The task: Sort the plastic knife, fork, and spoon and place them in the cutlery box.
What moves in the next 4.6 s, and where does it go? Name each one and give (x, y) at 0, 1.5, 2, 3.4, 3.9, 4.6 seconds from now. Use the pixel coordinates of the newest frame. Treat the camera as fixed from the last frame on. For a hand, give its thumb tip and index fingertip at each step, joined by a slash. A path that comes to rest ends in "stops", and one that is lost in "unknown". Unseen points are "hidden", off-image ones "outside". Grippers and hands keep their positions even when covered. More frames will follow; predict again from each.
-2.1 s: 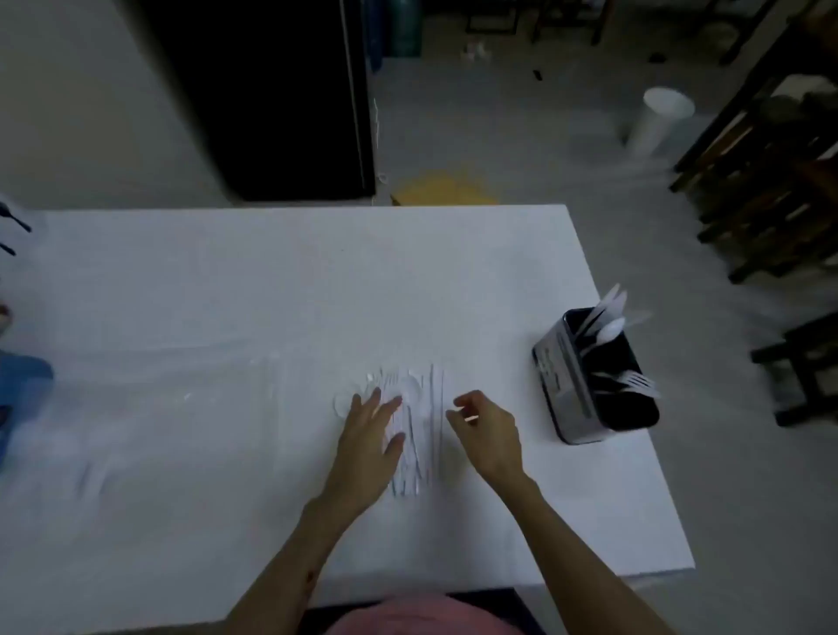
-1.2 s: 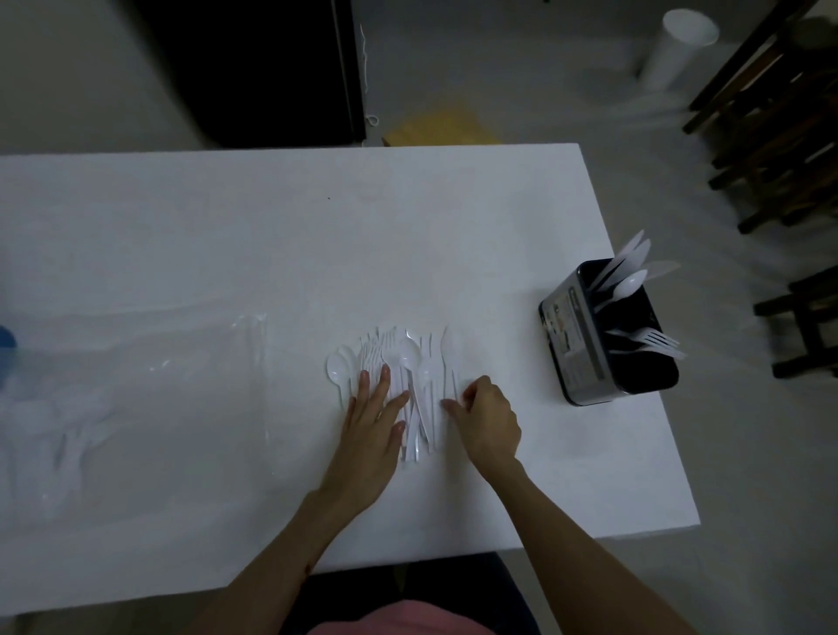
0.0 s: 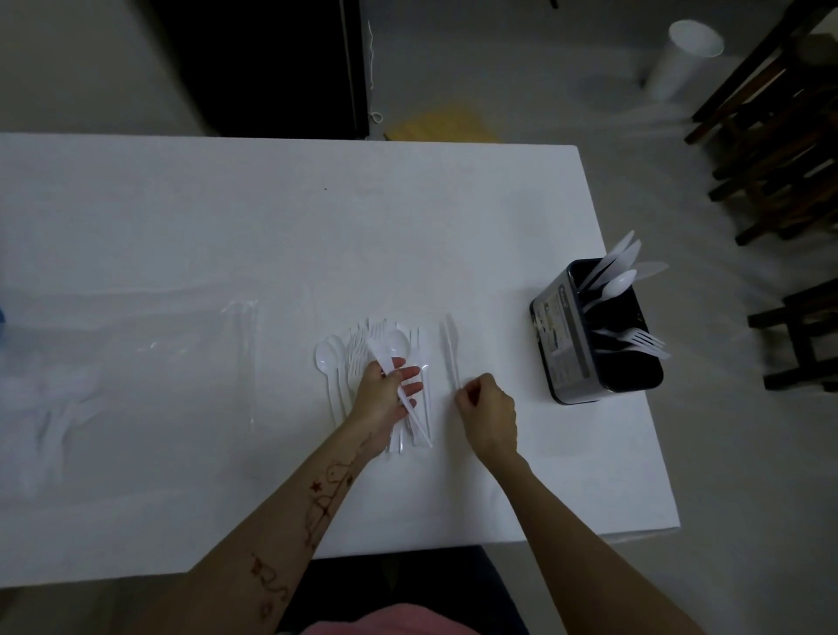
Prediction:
bunch of white plastic knives: (398, 390) (380, 391) (374, 399) (380, 395) (373, 399) (371, 395)
white plastic spoon: hidden (410, 385) (441, 386) (447, 378) stops
white plastic spoon: hidden (399, 373) (454, 370) (431, 367) stops
left hand: (406, 371)/(407, 363) (361, 356)/(375, 353) (369, 367)/(374, 363) (384, 363)/(395, 369) (364, 373)/(369, 372) (372, 367)/(371, 365)
right hand: (461, 389)/(466, 391) (410, 380)/(420, 391) (446, 375)/(453, 378) (410, 384)/(414, 383) (391, 392)/(410, 401) (405, 389)/(410, 401)

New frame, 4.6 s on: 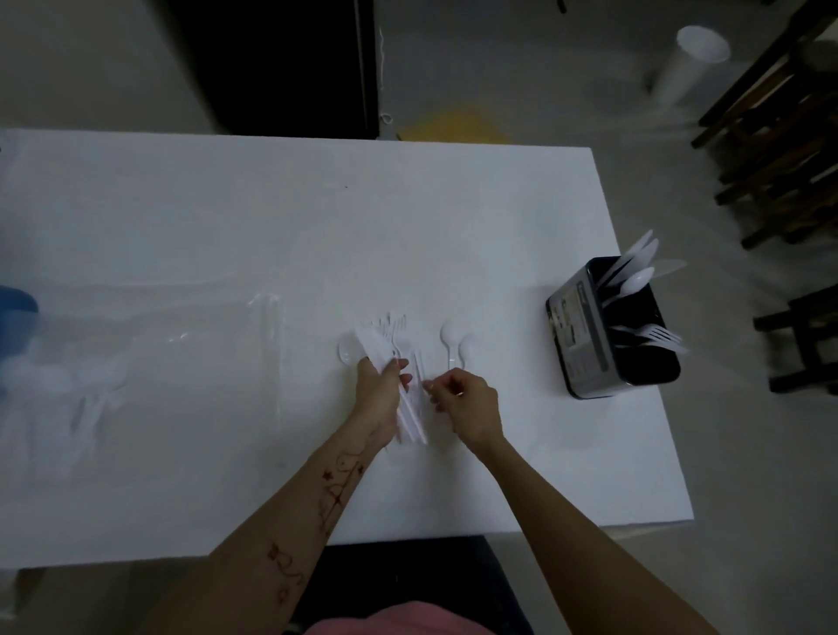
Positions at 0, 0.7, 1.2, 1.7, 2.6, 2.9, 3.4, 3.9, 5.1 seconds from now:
bunch of white plastic knives: (394, 386) (392, 386) (387, 399) (386, 399) (374, 396) (380, 395) (376, 395) (381, 395) (384, 393)
white plastic knife: hidden (420, 367) (428, 382) (436, 376) hidden hidden hidden hidden hidden
white plastic fork: hidden hidden (409, 374) (409, 374) (409, 373) (445, 369) (437, 363) stops
white plastic knife: hidden hidden hidden hidden hidden hidden (406, 371) (422, 364) hidden
left hand: (395, 359)/(394, 358) (403, 352)/(399, 357) (394, 388)/(389, 374) (393, 377)/(389, 369) (377, 374)/(371, 372) (380, 375)/(377, 369) (381, 377)/(379, 372) (385, 373)/(381, 367) (389, 367)/(384, 364)
right hand: (428, 381)/(433, 392) (415, 409)/(422, 410) (440, 398)/(444, 405) (446, 397)/(452, 401) (409, 378)/(421, 383) (447, 377)/(450, 381) (407, 389)/(424, 395) (437, 387)/(441, 390) (439, 389)/(443, 390)

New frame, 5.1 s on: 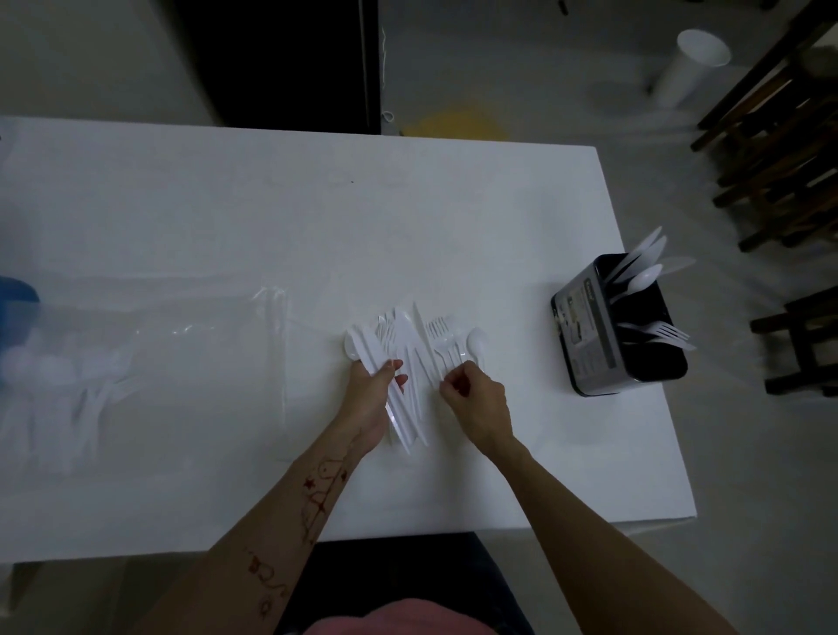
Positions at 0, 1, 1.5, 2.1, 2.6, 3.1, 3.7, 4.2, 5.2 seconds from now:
bunch of white plastic knives: (390, 388) (391, 383) (386, 381) (384, 383) (384, 381) (370, 388) (366, 390) (369, 391) (380, 385)
white plastic knife: hidden (420, 356) (393, 360) hidden hidden hidden hidden hidden hidden
white plastic fork: hidden hidden hidden hidden hidden (392, 369) (392, 369) (465, 363) (476, 369)
left hand: (395, 362)/(390, 359) (398, 358)/(391, 347) (397, 351)/(392, 343) (393, 359)/(390, 347) (388, 349)/(385, 342) (371, 361)/(371, 353) (370, 365)/(370, 357) (370, 364)/(372, 356) (395, 356)/(397, 348)
right hand: (445, 384)/(449, 386) (432, 382)/(438, 387) (413, 379)/(417, 387) (427, 382)/(439, 380) (428, 377)/(430, 374) (410, 373)/(423, 370) (450, 370)/(449, 377) (474, 367)/(471, 367) (406, 393)/(415, 386)

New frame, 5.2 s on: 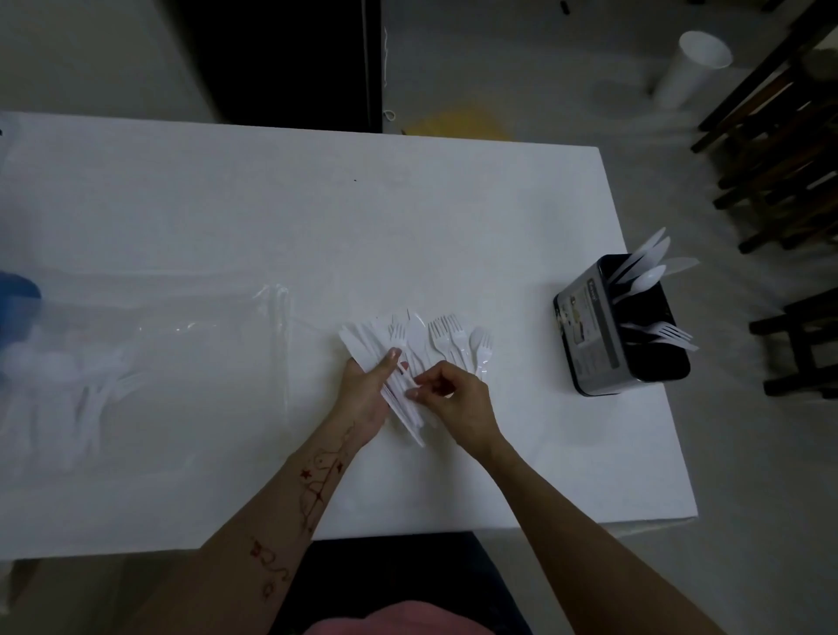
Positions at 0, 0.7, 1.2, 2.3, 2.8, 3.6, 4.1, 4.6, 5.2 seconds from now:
bunch of white plastic knives: (384, 384) (382, 384) (380, 383) (372, 391) (370, 394) (384, 373) (566, 218) (628, 230) (639, 259)
white plastic knife: hidden hidden hidden (418, 370) (432, 348) hidden hidden hidden hidden
left hand: (398, 355)/(400, 346) (395, 355)/(391, 342) (395, 358)/(386, 344) (384, 371)/(382, 357) (388, 372)/(382, 356) (397, 350)/(394, 346) (586, 194)/(574, 189) (656, 223)/(627, 206) (662, 276)/(647, 230)
right hand: (409, 391)/(419, 385) (434, 378)/(430, 382) (438, 386)/(443, 387) (432, 390)/(440, 390) (440, 384)/(442, 388) (456, 376)/(450, 381) (716, 254)/(699, 251) (738, 249)/(726, 244) (680, 231)/(668, 209)

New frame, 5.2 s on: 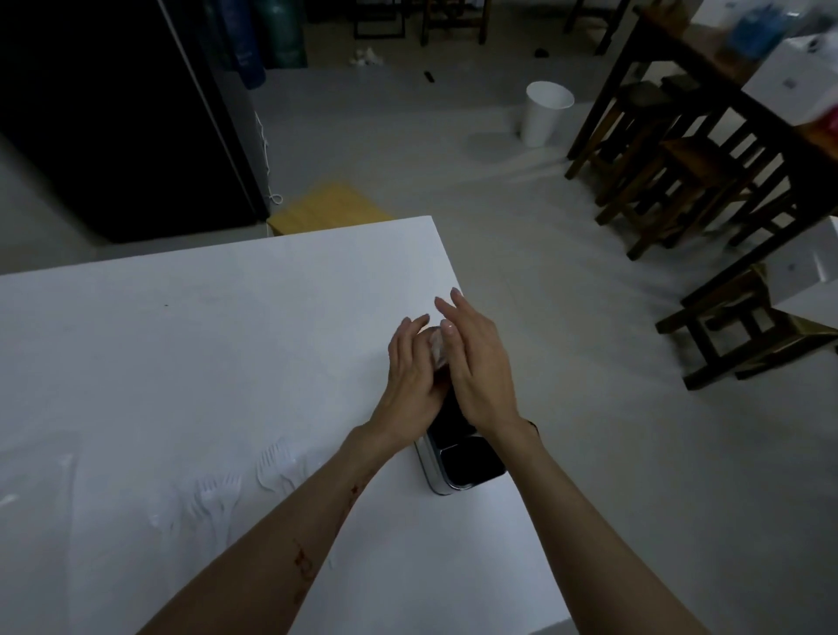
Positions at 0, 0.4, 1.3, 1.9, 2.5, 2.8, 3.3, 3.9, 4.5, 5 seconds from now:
white plastic fork: hidden hidden (212, 532) (260, 504) stops
white plastic knife: hidden hidden hidden (207, 528) (210, 528) (169, 537) (131, 589) (135, 594) (122, 587) (85, 609)
white plastic knife: hidden hidden hidden (190, 527) (190, 527) (190, 527) (190, 527) (218, 518) (141, 583) (108, 602)
white plastic fork: hidden hidden hidden hidden hidden hidden (183, 540) (238, 521) stops
white plastic fork: hidden hidden hidden hidden hidden hidden (165, 563) (165, 563) (185, 539) (231, 510)
left hand: (458, 364)/(437, 318) (407, 394)/(386, 345) (168, 585)/(181, 542) (158, 591)/(179, 553) (151, 570)/(164, 537) (160, 528)/(169, 516) (130, 549)/(152, 539) (140, 554)/(162, 543) (133, 559)/(140, 543) (105, 582)/(117, 562)
right hand: (451, 322)/(443, 297) (436, 328)/(433, 296) (260, 547)/(260, 536) (272, 518)/(282, 520) (248, 535)/(256, 536) (212, 556)/(217, 553) (240, 536)/(247, 535) (248, 533)/(265, 530) (168, 579)/(190, 572) (174, 562)/(207, 538)

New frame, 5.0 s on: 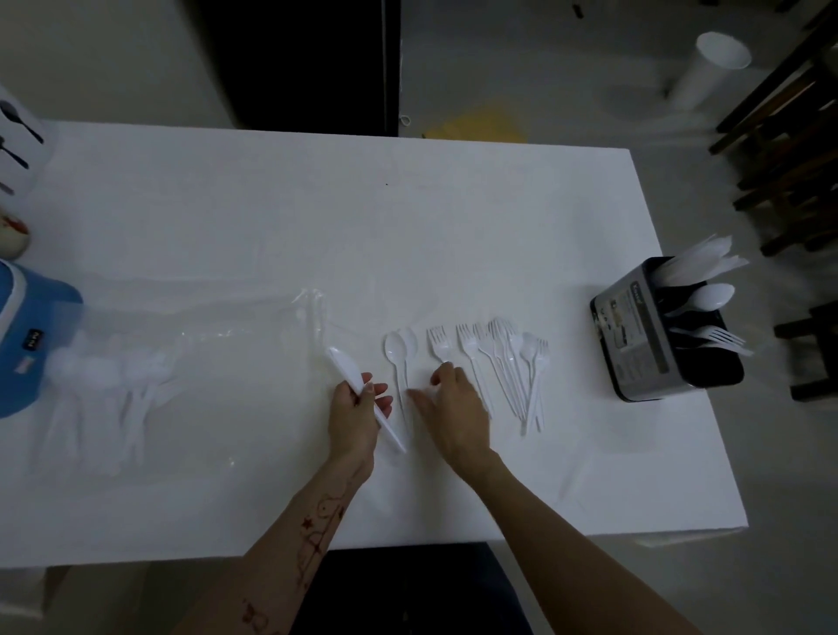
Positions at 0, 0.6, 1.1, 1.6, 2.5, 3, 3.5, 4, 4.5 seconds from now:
white plastic knife: (367, 399) (469, 331) (689, 240) hidden hidden hidden hidden hidden hidden
white plastic knife: (371, 402) (469, 335) (679, 245) hidden hidden hidden hidden hidden hidden
white plastic fork: (446, 365) hidden hidden hidden (466, 365) stops
white plastic spoon: (399, 380) hidden hidden hidden (435, 372) (413, 377) (402, 380) (415, 387) (420, 391)
white plastic spoon: (409, 373) (409, 373) (409, 373) (409, 373) (409, 373) (409, 373) (407, 374) (397, 393) (398, 398)
left hand: (369, 387)/(372, 377) (466, 319)/(465, 319) (681, 229)/(676, 230) (663, 288)/(659, 250) (400, 397)/(404, 384) (416, 360)/(419, 364) (411, 358)/(419, 360) (419, 374)/(422, 365) (424, 379)/(425, 369)
right hand: (414, 389)/(435, 379) (544, 349)/(536, 354) (769, 269)/(761, 255) (715, 262)/(717, 222) (435, 393)/(455, 386) (432, 391)/(437, 397) (430, 384)/(433, 388) (477, 400)/(477, 374) (481, 393)/(487, 366)

